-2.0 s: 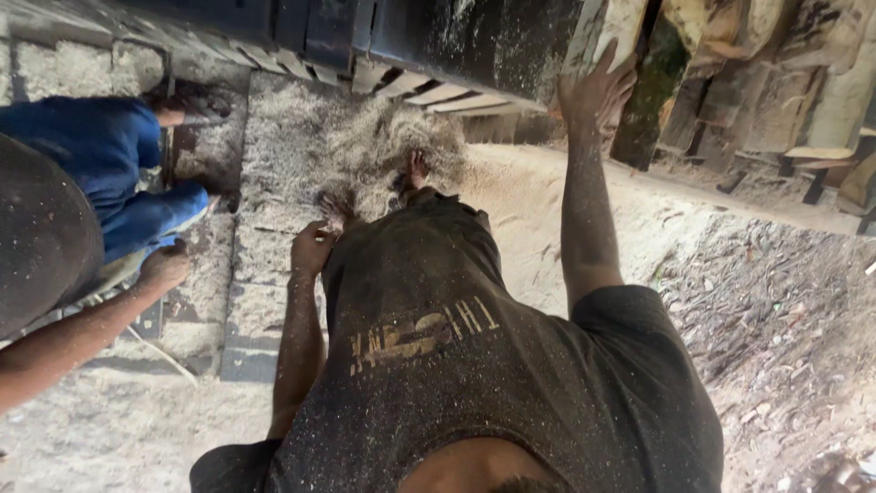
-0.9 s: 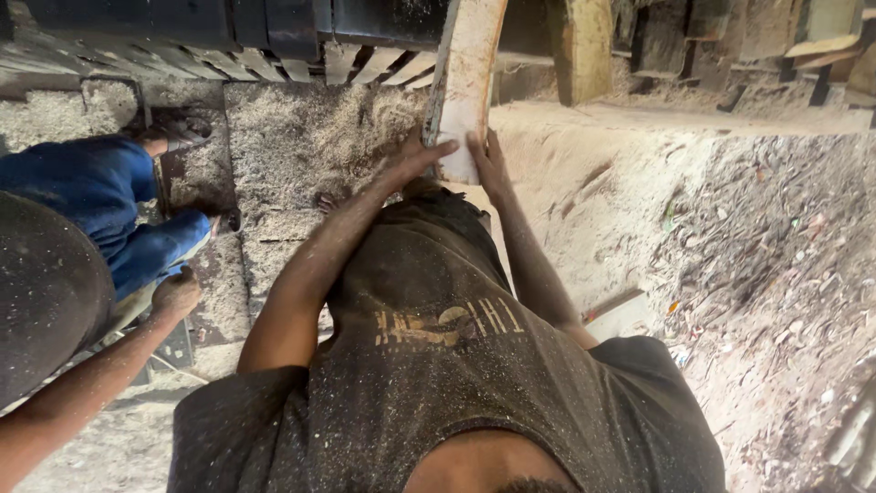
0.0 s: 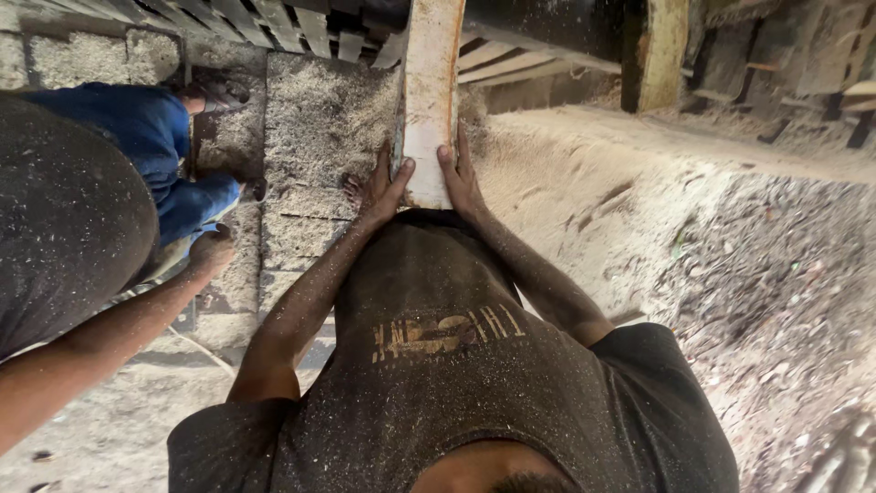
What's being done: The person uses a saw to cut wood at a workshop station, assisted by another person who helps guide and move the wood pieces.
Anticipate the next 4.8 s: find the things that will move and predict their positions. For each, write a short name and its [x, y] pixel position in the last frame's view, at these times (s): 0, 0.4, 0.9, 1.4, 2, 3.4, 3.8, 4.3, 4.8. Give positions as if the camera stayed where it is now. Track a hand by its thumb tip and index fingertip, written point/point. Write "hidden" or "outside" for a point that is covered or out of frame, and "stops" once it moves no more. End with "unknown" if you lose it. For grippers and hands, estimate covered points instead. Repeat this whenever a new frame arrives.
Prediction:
pale sawn timber piece: [430, 89] [441, 68] [443, 39] [447, 30] [454, 13] outside hidden hidden hidden
short yellowish timber piece: hidden outside outside outside outside outside outside outside [495, 63]
left hand: [413, 159]/[391, 137] [416, 136]/[397, 119] [419, 121]/[378, 106] [429, 88]/[378, 65] [412, 105]/[412, 79] [368, 177]/[369, 168] [339, 190]/[336, 177] [365, 216]/[360, 201] [459, 155]/[446, 131]
right hand: [442, 148]/[460, 126] [453, 122]/[471, 99] [453, 107]/[474, 79] [462, 72]/[481, 50] [479, 67]/[489, 48] outside outside [566, 20]/outside [492, 167]/[541, 146]

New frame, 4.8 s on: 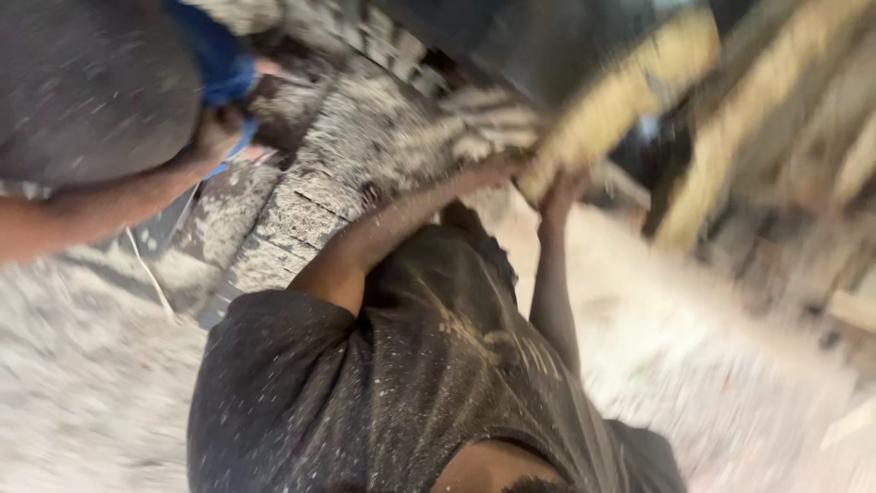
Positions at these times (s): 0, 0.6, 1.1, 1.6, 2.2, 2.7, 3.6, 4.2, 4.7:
short yellowish timber piece: [619, 103] [593, 107] [593, 73] [597, 79] [600, 68] [602, 54] [601, 41] [604, 32] [608, 17]
left hand: [535, 171]/[524, 153] [535, 156]/[513, 148] [548, 104]/[522, 114] [560, 97]/[521, 92] [551, 114]/[552, 94] [559, 93]/[562, 74] [557, 61]/[557, 35] [486, 177]/[493, 163] [429, 170]/[427, 169]
right hand: [552, 198]/[594, 205] [562, 144]/[585, 143] [577, 100]/[592, 107] [594, 94]/[604, 100] [603, 101]/[604, 94] [617, 81]/[618, 73] [598, 73]/[611, 63] [588, 80]/[604, 68] [602, 49]/[618, 41]

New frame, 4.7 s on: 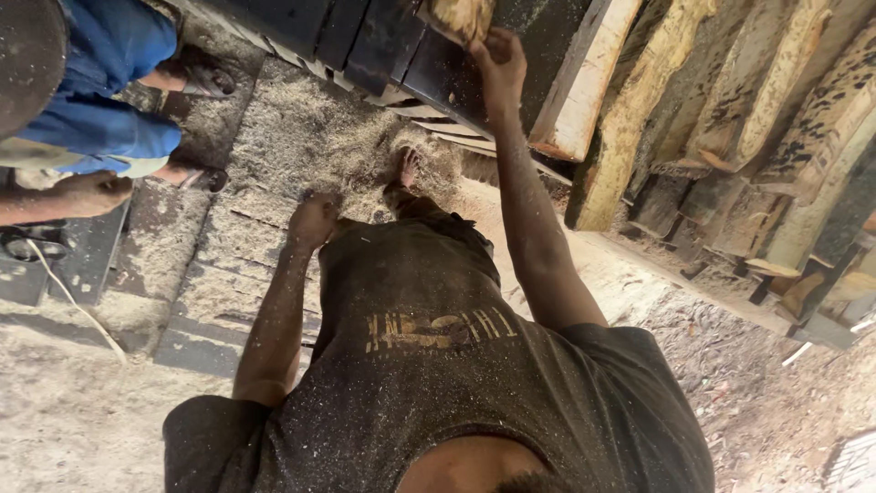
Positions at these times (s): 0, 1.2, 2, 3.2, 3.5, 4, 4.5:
pale sawn timber piece: [586, 75] [496, 68] [412, 110] [396, 90] [400, 96] [408, 100] [432, 66]
short yellowish timber piece: [461, 18] [571, 75] stops
left hand: [340, 208]/[338, 206] [424, 172]/[409, 160] [391, 199]/[381, 165] [377, 147]/[372, 135] [384, 130]/[371, 122] [384, 182]/[376, 138] [403, 146]/[398, 101]
right hand: [476, 42]/[490, 27] [468, 142]/[518, 127] [407, 158]/[431, 140] [406, 114]/[432, 98] [411, 100]/[439, 88] [423, 151]/[433, 129] [451, 113]/[457, 93]

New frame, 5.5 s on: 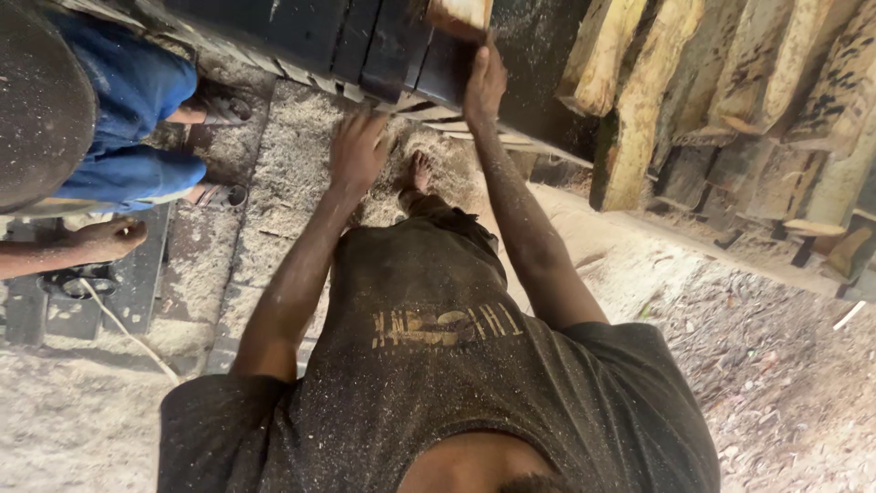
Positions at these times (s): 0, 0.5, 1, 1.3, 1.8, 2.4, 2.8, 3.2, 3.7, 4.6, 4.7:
pale sawn timber piece: [461, 14] hidden hidden hidden hidden [577, 79] [577, 79] [577, 79] [577, 79] [577, 111] [577, 105]
short yellowish timber piece: [600, 55] [597, 69] [553, 108] [480, 185] [418, 156] [408, 103] [423, 97] [443, 112] [459, 96] [558, 127] [558, 127]
left hand: [389, 138]/[383, 113] [328, 229]/[321, 213] [426, 203]/[424, 191] [448, 199]/[433, 183] [393, 191]/[391, 177] [382, 132]/[360, 123] [403, 138]/[383, 117] [405, 154]/[403, 135] [420, 136]/[417, 118] [381, 188]/[380, 178] [375, 209]/[374, 201]
right hand: [484, 52]/[491, 32] [577, 67]/[623, 49] [508, 150]/[539, 126] [473, 182]/[509, 165] [407, 173]/[445, 150] [412, 106]/[444, 89] [423, 109]/[455, 82] [429, 163]/[459, 121] [438, 142]/[476, 104] [552, 90]/[593, 76] [566, 89]/[601, 82]

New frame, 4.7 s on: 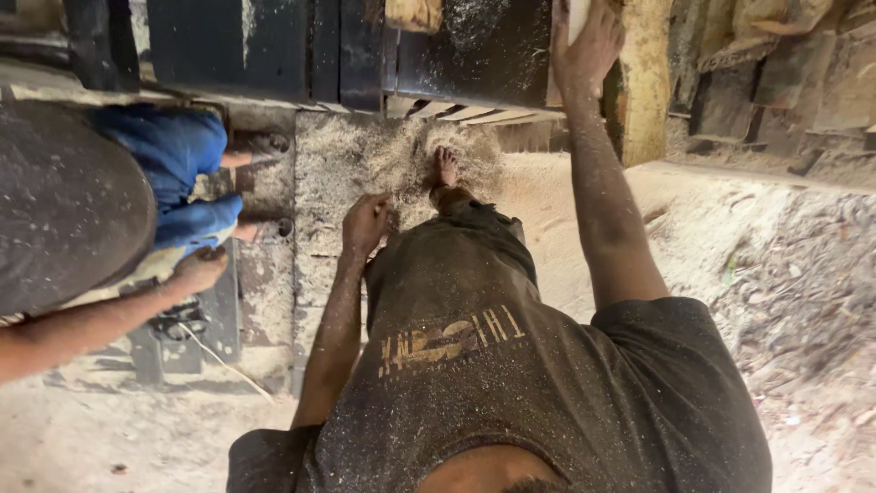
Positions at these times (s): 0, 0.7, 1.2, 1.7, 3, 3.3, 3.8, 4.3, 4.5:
pale sawn timber piece: [572, 30] [410, 158] [357, 181] [337, 184] [345, 153] [346, 119] [357, 61] [284, 67] [284, 67]
short yellowish timber piece: [413, 15] [413, 15] [413, 15] [413, 15] [413, 15] [413, 15] [413, 15] [510, 14] outside
left hand: [389, 201]/[387, 194] [417, 189]/[410, 174] [381, 226]/[375, 216] [372, 214]/[372, 210] [377, 188]/[361, 152] [383, 158]/[370, 125] unknown
right hand: [560, 16]/outside [398, 144]/[450, 106] [361, 193]/[397, 148] [356, 175]/[392, 132] [389, 189]/[410, 143] [396, 155]/[413, 111] [404, 62]/[413, 35] [511, 35]/outside [528, 55]/[552, 14]

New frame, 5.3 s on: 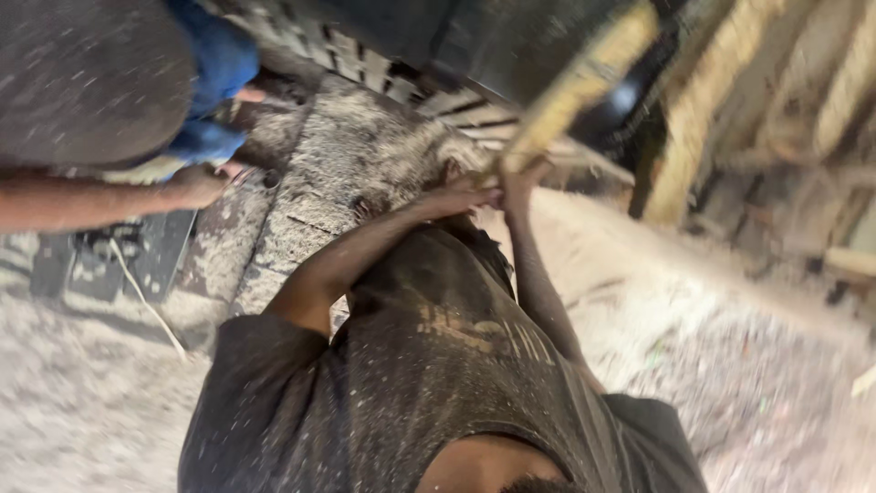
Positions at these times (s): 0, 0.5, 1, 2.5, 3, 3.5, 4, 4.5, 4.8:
short yellowish timber piece: [578, 89] [488, 69] [486, 63] [515, 54] [514, 37] [511, 24] hidden hidden hidden
long curved log with dark bark: [705, 96] [705, 96] [705, 96] [705, 96] [705, 96] [705, 96] [705, 96] [720, 118] [702, 96]
left hand: [498, 194]/[504, 173] [454, 117]/[461, 127] [459, 91]/[460, 102] [492, 80]/[489, 70] [501, 37]/[498, 26] [504, 19]/[501, 11] [451, 133]/[443, 140] [404, 205]/[395, 199] [424, 188]/[418, 182]
right hand: [497, 161]/[546, 154] [454, 99]/[503, 87] [462, 77]/[506, 67] [506, 91]/[526, 75] [515, 50]/[536, 37] [522, 41]/[526, 44] [533, 109]/[562, 83] [636, 156]/[704, 131] [620, 152]/[694, 123]

